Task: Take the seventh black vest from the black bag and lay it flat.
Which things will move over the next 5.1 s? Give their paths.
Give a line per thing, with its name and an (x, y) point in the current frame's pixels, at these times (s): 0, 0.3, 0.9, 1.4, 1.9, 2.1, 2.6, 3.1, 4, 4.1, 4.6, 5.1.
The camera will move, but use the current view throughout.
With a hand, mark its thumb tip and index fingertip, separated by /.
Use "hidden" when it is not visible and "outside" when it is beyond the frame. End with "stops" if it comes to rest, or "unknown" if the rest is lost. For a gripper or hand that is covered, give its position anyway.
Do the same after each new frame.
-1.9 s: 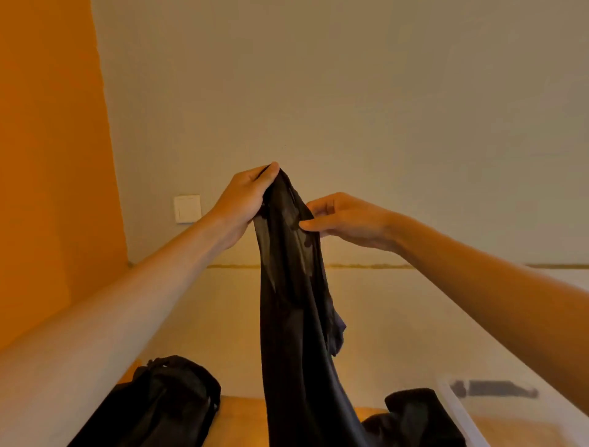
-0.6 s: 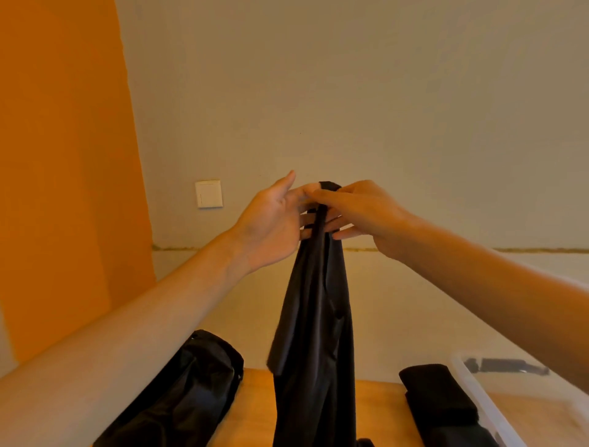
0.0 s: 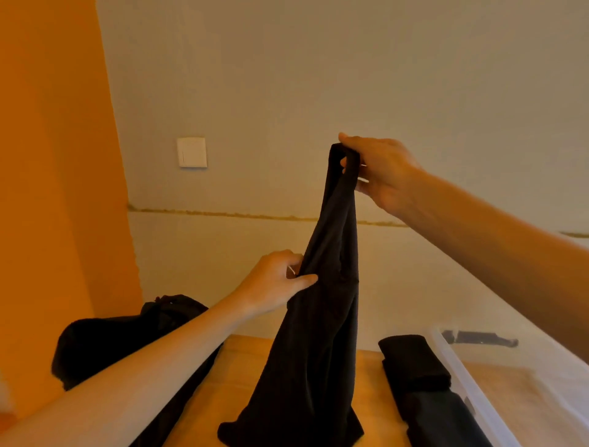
black sleeveless vest: (315, 332) (307, 323) (317, 293) (319, 303) (313, 310) (314, 314) (320, 316) (317, 300) (306, 232) (309, 241) (304, 327) (299, 398)
left hand: (317, 275)/(312, 277) (281, 252)/(261, 273) (246, 191)/(242, 220) (233, 225)/(220, 241) (205, 194)/(211, 201) (212, 199)/(220, 205) (240, 219)/(251, 231) (231, 160)/(229, 139) outside outside outside (189, 154)/(181, 156)
right hand: (338, 136)/(339, 147) (389, 137)/(384, 144) (393, 142)/(386, 146) (388, 180)/(385, 153) (383, 162)/(382, 170) (387, 163)/(382, 162) (392, 166)/(386, 162) (394, 148)/(395, 140) outside outside outside (416, 143)/(416, 155)

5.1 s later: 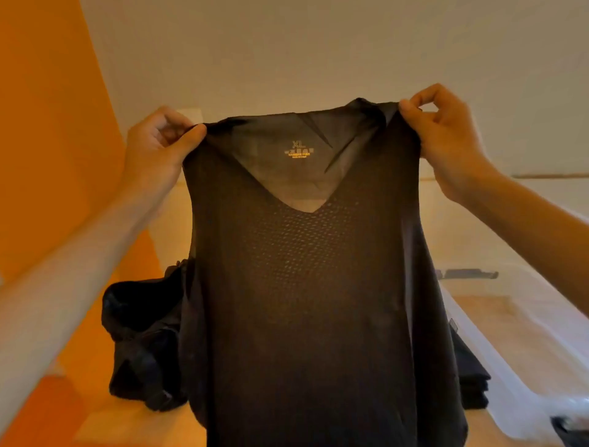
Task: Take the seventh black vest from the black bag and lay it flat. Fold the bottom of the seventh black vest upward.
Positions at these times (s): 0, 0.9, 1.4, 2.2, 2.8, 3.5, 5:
black sleeveless vest: (315, 313) (318, 391) (321, 397) (312, 392) (312, 403) (310, 425) outside
left hand: (204, 125)/(198, 127) (264, 273)/(262, 278) (296, 305)/(288, 294) (270, 380)/(259, 351) outside outside outside
right hand: (401, 99)/(401, 110) (346, 271)/(351, 279) (319, 295)/(325, 286) (359, 383)/(367, 353) outside/(398, 429) outside outside

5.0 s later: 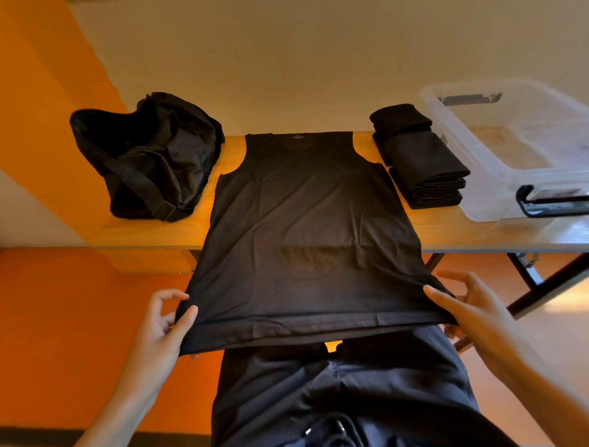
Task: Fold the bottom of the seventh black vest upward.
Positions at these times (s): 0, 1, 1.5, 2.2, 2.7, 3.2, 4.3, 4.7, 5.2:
black sleeveless vest: (308, 244) (314, 249) (310, 227) (306, 197) (303, 193) (307, 184) (300, 175) (301, 171) (299, 177)
left hand: (194, 307)/(191, 298) (193, 338)/(207, 336) unknown
right hand: (425, 290)/(433, 275) (442, 334)/(434, 320) unknown

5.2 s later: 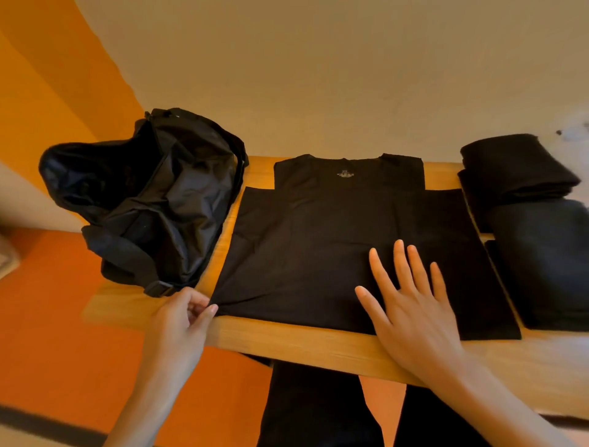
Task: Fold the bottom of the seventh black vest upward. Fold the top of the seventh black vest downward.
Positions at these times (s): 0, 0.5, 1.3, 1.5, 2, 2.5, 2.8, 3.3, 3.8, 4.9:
black sleeveless vest: (350, 253) (354, 253) (350, 271) (350, 269) (345, 282) (342, 279) (348, 271) (348, 279) (346, 282) (369, 276)
left hand: (214, 305)/(210, 309) (288, 274)/(274, 234) (299, 274)/(281, 231) (300, 258)/(282, 218) (299, 169)/(294, 169) (299, 162)/(294, 157) (297, 170)/(291, 168) (282, 243)/(289, 237) (326, 221)/(314, 189) (286, 293)/(261, 250)
right hand: (364, 286)/(379, 247) (406, 259)/(417, 224) (402, 258)/(418, 223) (396, 231)/(411, 200) (399, 169)/(407, 170) (395, 157)/(395, 154) (398, 165)/(405, 162) (417, 251)/(416, 238) (356, 214)/(372, 186) (303, 302)/(320, 264)

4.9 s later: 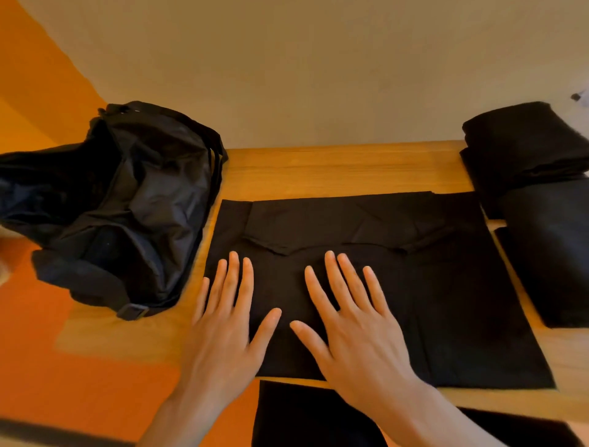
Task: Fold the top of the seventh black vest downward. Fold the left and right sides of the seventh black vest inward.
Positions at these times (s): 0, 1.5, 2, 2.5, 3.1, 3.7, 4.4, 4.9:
black sleeveless vest: (368, 281) (360, 299) (353, 309) (345, 319) (341, 326) (342, 332) (341, 267) (340, 260)
left hand: (275, 308)/(245, 259) (276, 321)/(242, 264) (259, 338)/(228, 277) (252, 403)/(232, 338) (182, 375)/(203, 353) (162, 346)/(176, 322) (211, 230)/(207, 228) (221, 219)/(215, 217)
right hand: (296, 317)/(312, 270) (429, 315)/(447, 259) (436, 345)/(457, 288) (440, 427)/(459, 362) (516, 409)/(499, 386) outside/(570, 345) (483, 217)/(489, 207) (475, 217)/(480, 208)

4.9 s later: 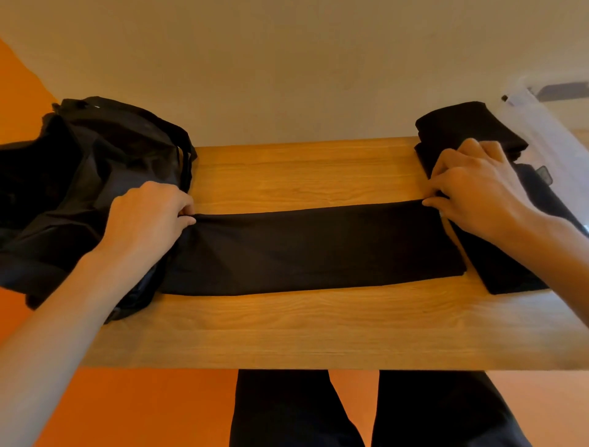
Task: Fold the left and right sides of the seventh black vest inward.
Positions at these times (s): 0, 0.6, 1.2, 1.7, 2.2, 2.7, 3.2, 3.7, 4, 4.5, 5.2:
black sleeveless vest: (313, 249) (316, 250) (317, 258) (334, 265) (328, 267) (338, 256) (343, 251) (348, 250) (348, 254) (352, 269) (358, 301)
left hand: (193, 216)/(186, 214) (267, 266)/(235, 220) (268, 259)/(229, 213) (274, 239)/(266, 194) (284, 223)/(260, 185) (329, 186)/(320, 154) (346, 195)/(334, 159) (352, 215)/(349, 185) (336, 396)/(346, 314) (314, 358)/(330, 346) (326, 394)/(335, 381)
right hand: (429, 203)/(433, 195) (338, 245)/(347, 203) (351, 265)/(362, 212) (359, 330)/(375, 265) (354, 329)/(344, 260) (336, 327)/(336, 256) (353, 377)/(320, 301) (339, 375)/(314, 297) (380, 407)/(347, 325) (413, 369)/(393, 355) (429, 397)/(410, 375)

